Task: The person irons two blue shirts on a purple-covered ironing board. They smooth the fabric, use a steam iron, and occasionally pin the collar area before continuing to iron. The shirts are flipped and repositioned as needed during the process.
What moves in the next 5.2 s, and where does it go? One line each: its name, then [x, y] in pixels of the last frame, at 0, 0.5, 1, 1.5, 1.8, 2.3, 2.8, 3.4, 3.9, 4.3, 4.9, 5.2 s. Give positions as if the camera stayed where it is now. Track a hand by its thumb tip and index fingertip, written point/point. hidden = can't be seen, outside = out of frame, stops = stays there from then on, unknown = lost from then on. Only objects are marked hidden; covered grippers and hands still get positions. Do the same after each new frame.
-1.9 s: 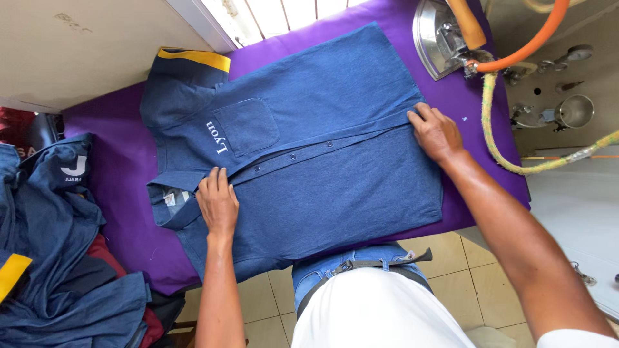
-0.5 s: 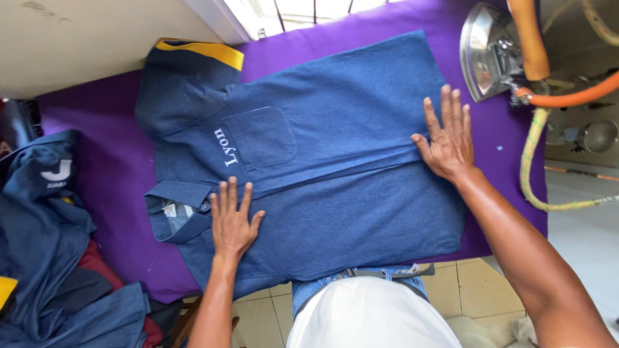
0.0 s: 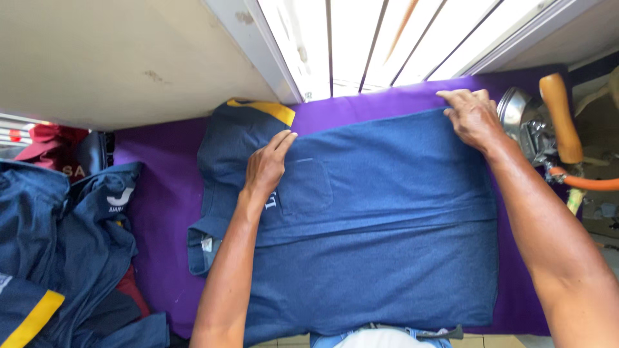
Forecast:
small thread snips on a string: hidden hidden hidden hidden hidden [400, 110] [409, 126] [404, 122] hidden hidden hidden hidden
left hand: [280, 151]/[294, 135] [292, 146]/[290, 138] [285, 131]/[274, 116] [264, 112]/[259, 106] [276, 167]/[268, 155] [272, 183]/[259, 175] [274, 181]/[260, 172] [275, 182]/[260, 173] [260, 177]/[247, 168] [225, 134]/[217, 131] [284, 187]/[270, 165] [293, 219]/[273, 198]
right hand: [446, 114]/[440, 95] [448, 114]/[459, 108] [446, 112]/[457, 111] [353, 120]/[353, 107] [308, 100]/[308, 94] [407, 115]/[394, 104] [402, 124]/[411, 124] [398, 122]/[406, 122] [350, 101]/[358, 82] [464, 113]/[462, 107] [422, 141]/[441, 111] [426, 187]/[448, 156]

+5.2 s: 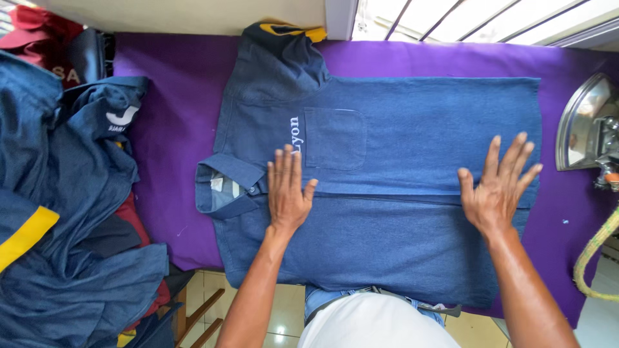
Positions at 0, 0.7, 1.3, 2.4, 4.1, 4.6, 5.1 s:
steam iron with wooden handle: [592, 128] [592, 128] [592, 128] [592, 128] [605, 123] [593, 162] [416, 196]
small thread snips on a string: hidden hidden [408, 82] [316, 158] hidden hidden hidden
left hand: [314, 177]/[294, 150] [302, 161]/[300, 161] [298, 162]/[297, 162] [297, 163]/[296, 162] [314, 211]/[294, 186] [306, 206]/[285, 179] [300, 207]/[278, 178]
right hand: [464, 171]/[499, 141] [364, 46]/[352, 38] [420, 92]/[408, 76] [318, 164]/[312, 153] [609, 106]/outside [612, 170]/outside [417, 206]/[414, 190]

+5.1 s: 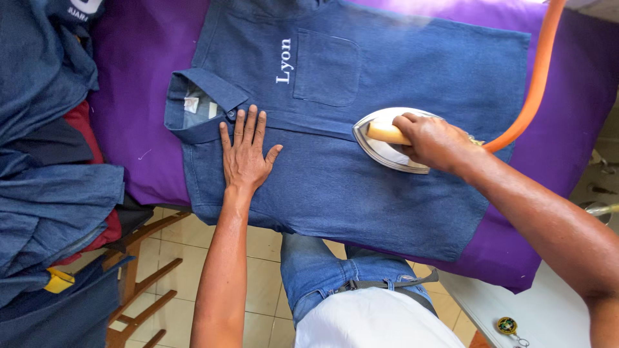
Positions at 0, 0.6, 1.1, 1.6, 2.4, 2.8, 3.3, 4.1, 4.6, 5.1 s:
steam iron with wooden handle: [399, 140] [283, 123] [328, 126] [296, 124] [345, 124] [313, 123] [281, 121] [342, 142] [501, 177] [467, 180]
left hand: [281, 145]/[261, 112] [244, 146]/[227, 120] [212, 126]/[206, 120] [206, 126]/[203, 122] [232, 126]/[235, 116] [232, 120]/[234, 109] [214, 127]/[211, 118] [204, 128]/[198, 124] [199, 129]/[191, 125] [199, 180]/[176, 173]
right hand: [400, 148]/[398, 131] [271, 132]/[265, 112] [324, 127]/[322, 105] [288, 128]/[279, 118] [338, 126]/[348, 108] [309, 126]/[311, 107] [280, 122]/[275, 106] [334, 143]/[330, 123] [517, 180]/[535, 167] [483, 188]/[495, 170]

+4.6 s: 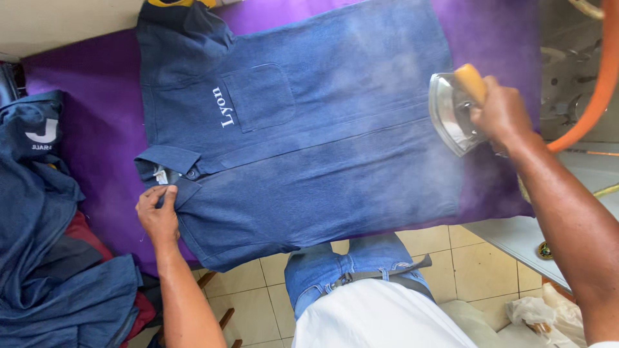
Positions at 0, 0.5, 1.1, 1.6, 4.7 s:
steam iron with wooden handle: [462, 110] [425, 130] [235, 193] [225, 204] [413, 203]
left hand: [176, 188]/[169, 187] [196, 232]/[174, 234] [178, 224]/[162, 215] [169, 190]/[166, 185] unknown
right hand: [472, 107]/[482, 88] [439, 129]/[441, 108] [231, 193]/[222, 180] [215, 210]/[211, 202] [423, 214]/[415, 202]

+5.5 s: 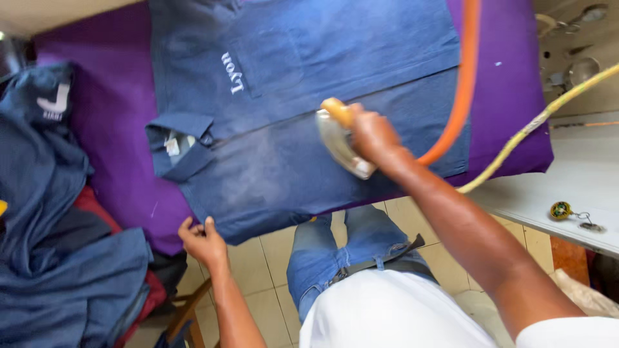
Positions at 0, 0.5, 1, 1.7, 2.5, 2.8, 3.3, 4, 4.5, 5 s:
steam iron with wooden handle: [346, 140] [488, 100] [322, 60] [196, 80] [186, 55] [248, 80] outside [421, 1] [322, 56] [386, 43]
left hand: [211, 219]/[190, 219] [200, 207]/[164, 203] [155, 156]/[130, 151] [155, 139]/[150, 140] [158, 143]/[154, 143] [166, 86]/[146, 77] [167, 55]/[165, 57] [257, 93]/[243, 65] [243, 81]/[235, 59] [259, 158]/[248, 138]
right hand: [358, 133]/[357, 119] [500, 90]/[514, 74] [330, 54]/[328, 34] [188, 85]/[178, 77] [186, 63]/[174, 54] [249, 83]/[238, 79] outside outside [332, 48]/[325, 36] [390, 50]/[386, 39]

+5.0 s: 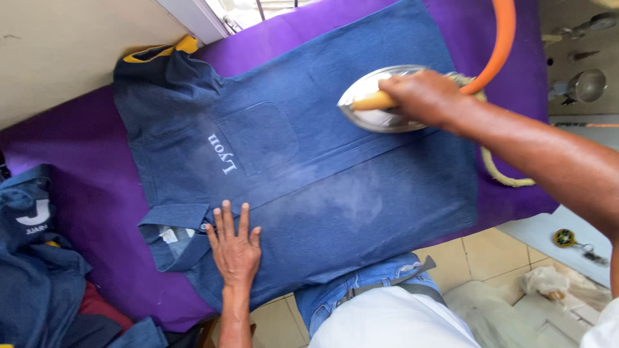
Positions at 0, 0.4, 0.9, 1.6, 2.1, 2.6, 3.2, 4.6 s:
steam iron with wooden handle: [387, 100] [424, 62] [367, 95] [284, 166] [271, 175] [229, 190] [236, 189] [426, 180]
left hand: [259, 225]/[245, 204] [252, 219]/[236, 202] [235, 218]/[211, 205] [197, 214]/[195, 213] [198, 214]/[192, 211] [181, 228]/[170, 224] [176, 239]/[176, 238] [164, 263]/[162, 262]
right hand: [391, 107]/[386, 94] [435, 64]/[431, 49] [375, 102]/[372, 84] [287, 167]/[283, 157] [278, 177]/[270, 166] [234, 191]/[224, 184] [240, 192]/[232, 184] [442, 179]/[453, 165]

